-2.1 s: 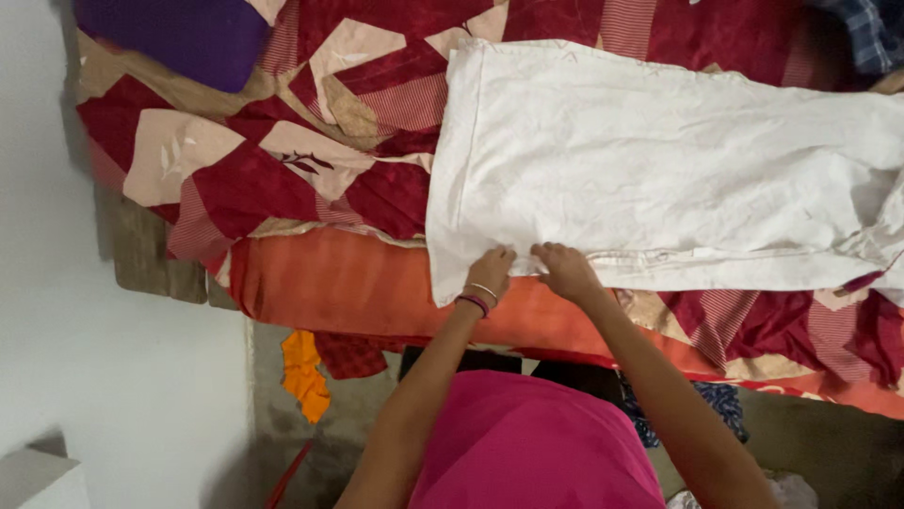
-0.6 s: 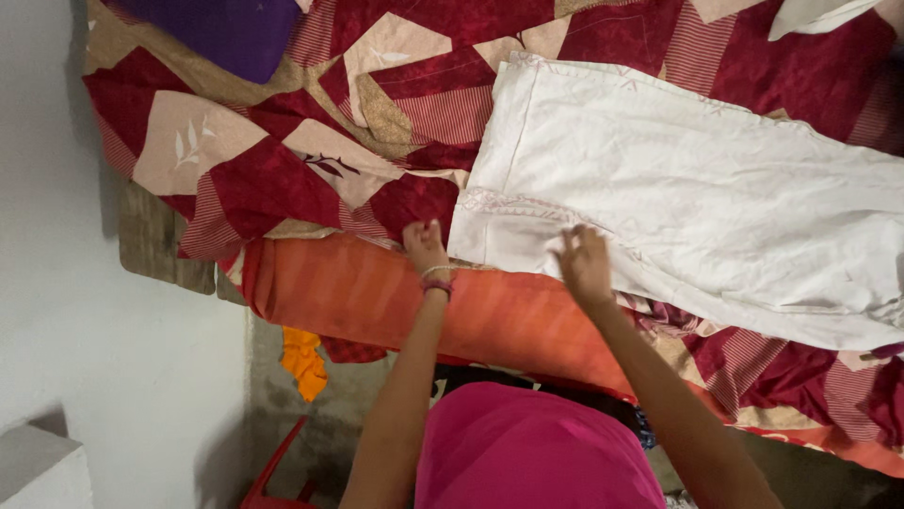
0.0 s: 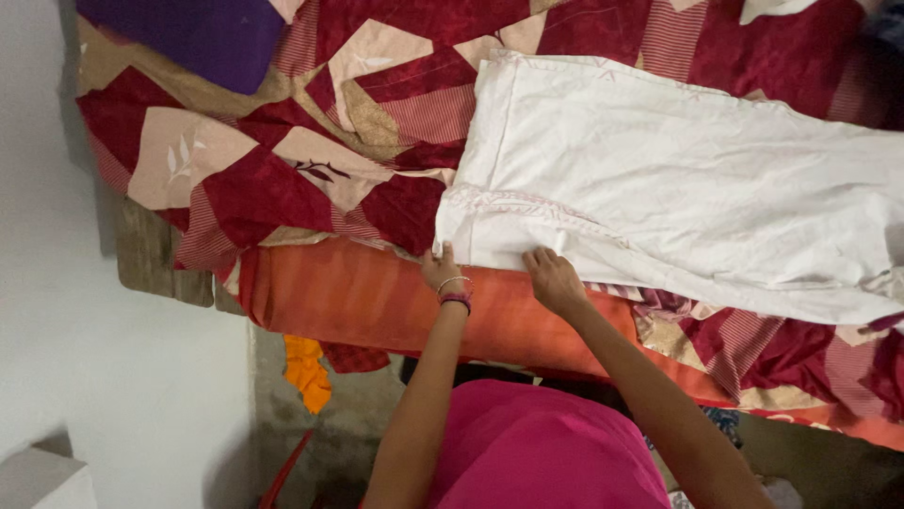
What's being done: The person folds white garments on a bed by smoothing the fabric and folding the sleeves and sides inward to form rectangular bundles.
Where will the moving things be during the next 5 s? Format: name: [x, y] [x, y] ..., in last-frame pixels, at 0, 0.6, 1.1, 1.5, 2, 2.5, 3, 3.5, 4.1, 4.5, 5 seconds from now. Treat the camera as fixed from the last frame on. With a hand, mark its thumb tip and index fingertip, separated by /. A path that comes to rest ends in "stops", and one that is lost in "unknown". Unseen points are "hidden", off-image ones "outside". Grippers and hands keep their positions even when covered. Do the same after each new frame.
white long-sleeved tunic: [720, 205] [754, 203] [724, 196] [762, 196] [779, 196] [760, 184] [747, 175] [722, 178] [714, 169] [712, 173] [714, 186]
left hand: [447, 242]/[444, 253] [584, 252]/[583, 236] [645, 246]/[647, 243] [670, 258]/[663, 246] [677, 228]/[688, 208] [612, 253]/[607, 228] [535, 161]/[527, 133] [473, 57]/[472, 43] [473, 58]/[462, 57] [481, 76]/[477, 58] [469, 63]/[466, 50]
right hand: [539, 274]/[530, 259] [724, 261]/[725, 252] [711, 281]/[707, 260] [762, 253]/[769, 250] [776, 250]/[780, 229] [696, 244]/[701, 228] [629, 146]/[631, 128] [593, 84]/[596, 61] [570, 81]/[571, 60] [598, 77]/[597, 60] [602, 77]/[610, 66]

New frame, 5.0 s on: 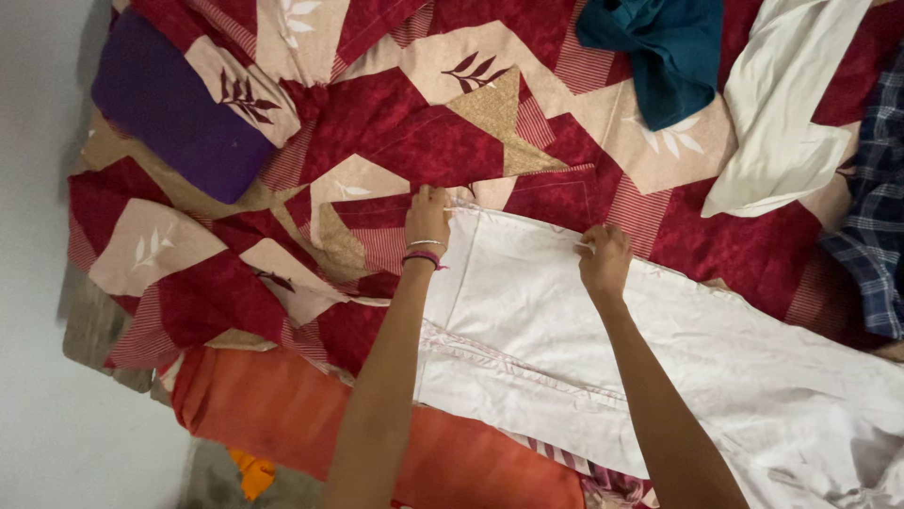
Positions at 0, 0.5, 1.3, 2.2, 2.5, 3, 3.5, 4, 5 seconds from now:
white long-sleeved tunic: [685, 379] [685, 374] [686, 401] [680, 381] [680, 381] [647, 351] [645, 375] stops
left hand: [448, 213]/[446, 202] [449, 211]/[455, 200] [426, 302]/[428, 298] [534, 427]/[544, 404] [605, 476]/[621, 456] outside/[742, 490] outside/[770, 483] outside [783, 475]/[789, 455]
right hand: [579, 247]/[586, 240] [596, 254]/[595, 241] [577, 359]/[568, 348] [625, 471]/[644, 459] outside/[753, 507] [819, 481]/[806, 459] outside/[892, 500] outside [867, 506]/[862, 486]

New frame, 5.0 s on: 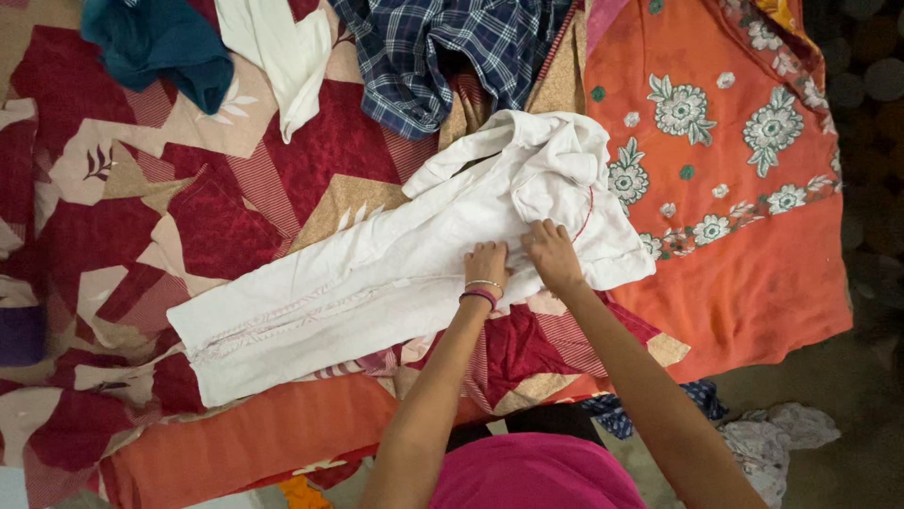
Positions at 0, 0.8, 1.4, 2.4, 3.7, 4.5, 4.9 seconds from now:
white long-sleeved tunic: [417, 269] [413, 272] [410, 279] [400, 285] [408, 280] [403, 282] [399, 286]
left hand: [510, 268]/[504, 252] [509, 258]/[506, 239] [524, 241]/[527, 237] [458, 271]/[446, 265] [433, 297]/[415, 293] [487, 313]/[469, 276] [464, 284]/[444, 268]
right hand: [535, 250]/[525, 239] [544, 232]/[545, 223] [567, 199]/[578, 218] [514, 268]/[512, 263] [588, 259]/[600, 253] [521, 289]/[531, 251] [508, 244]/[521, 215]

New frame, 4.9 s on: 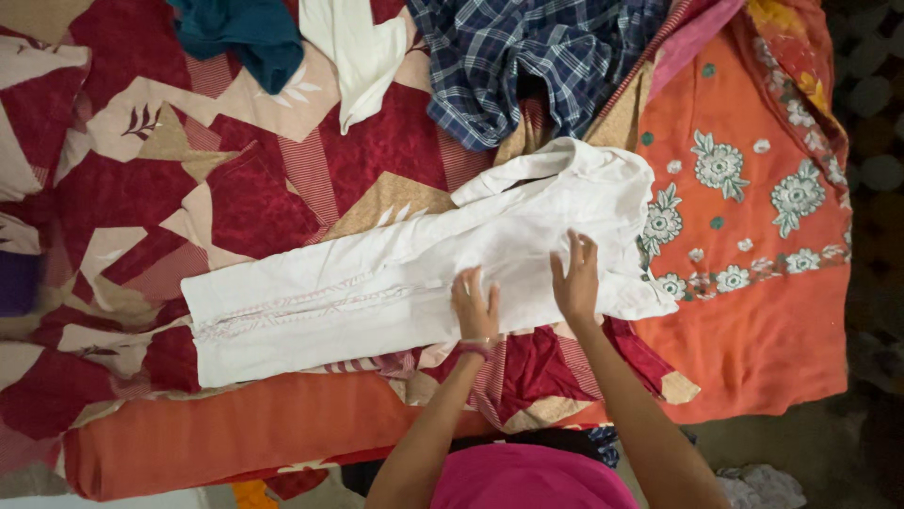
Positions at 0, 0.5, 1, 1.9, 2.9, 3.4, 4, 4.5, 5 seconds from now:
left hand: [499, 287]/[482, 269] [458, 242]/[458, 233] [503, 237]/[493, 219] [535, 183]/[530, 193] [563, 265]/[576, 257] [552, 274]/[571, 254] [502, 238]/[492, 225] [509, 249]/[508, 243] [558, 258]/[573, 257]
right hand: [553, 255]/[571, 230] [537, 213]/[551, 186] [536, 218]/[556, 199] [625, 191]/[631, 186] [626, 193]/[629, 204] [634, 193]/[642, 196] [558, 243]/[554, 233] [581, 254]/[610, 235] [583, 274]/[592, 255]

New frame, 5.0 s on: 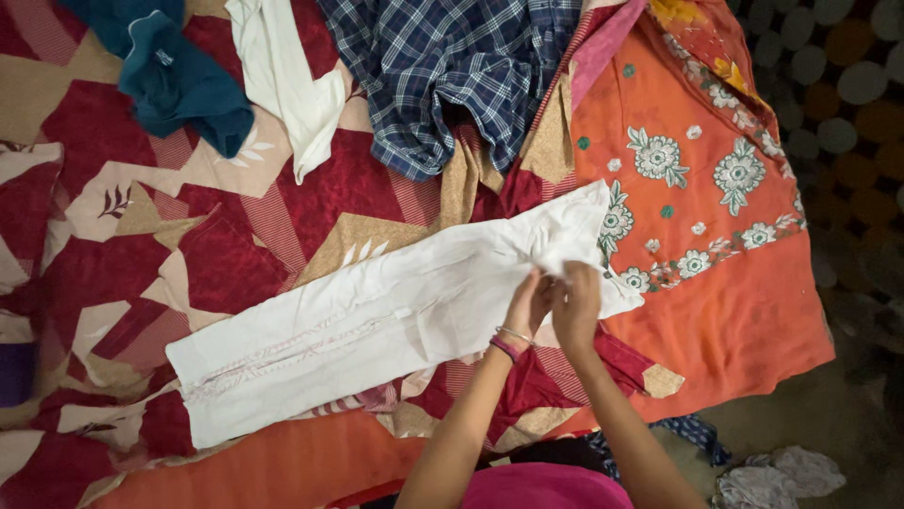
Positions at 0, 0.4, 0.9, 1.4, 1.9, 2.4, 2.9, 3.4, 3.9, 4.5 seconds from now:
left hand: [538, 273]/[553, 270] [474, 256]/[480, 242] [575, 340]/[593, 336] [552, 303]/[527, 275] [542, 281]/[535, 267] [540, 266]/[544, 264] [551, 285]/[538, 286] [553, 323]/[542, 314] [561, 357]/[560, 346] [592, 395]/[562, 318]
right hand: [562, 284]/[566, 265] [539, 296]/[557, 279] [578, 277]/[573, 271] [599, 302]/[586, 286] [599, 254]/[608, 252] [600, 251]/[608, 252] [590, 260]/[598, 259] [589, 312]/[591, 310] [591, 339]/[595, 341] [562, 326]/[579, 298]

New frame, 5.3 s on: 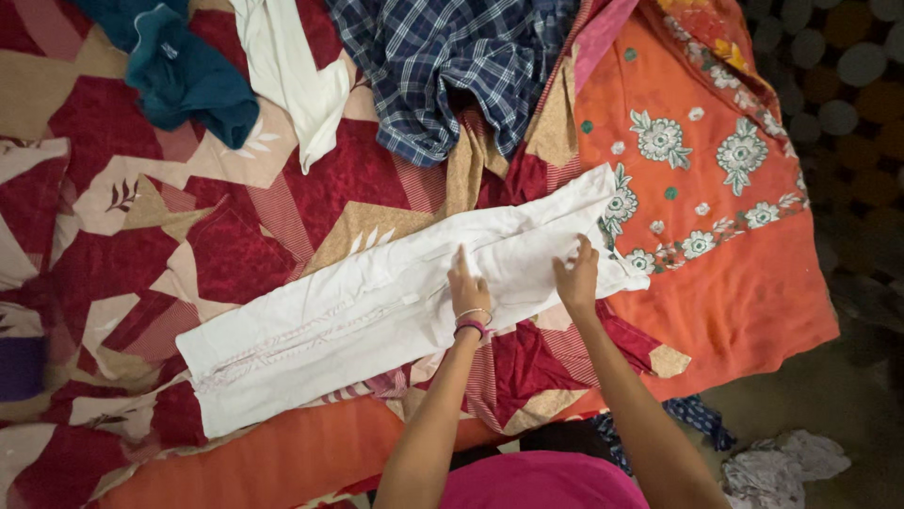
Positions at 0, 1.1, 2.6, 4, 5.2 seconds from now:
white long-sleeved tunic: [421, 294] [416, 308] [422, 302] [371, 318] [337, 333]
left hand: [483, 281]/[453, 253] [437, 278]/[420, 277] [489, 300]/[461, 273] [260, 396]/[232, 399] [231, 381]/[224, 374]
right hand: [555, 261]/[579, 237] [495, 250]/[494, 241] [523, 274]/[540, 235] [269, 394]/[261, 361] [248, 358]/[263, 327]

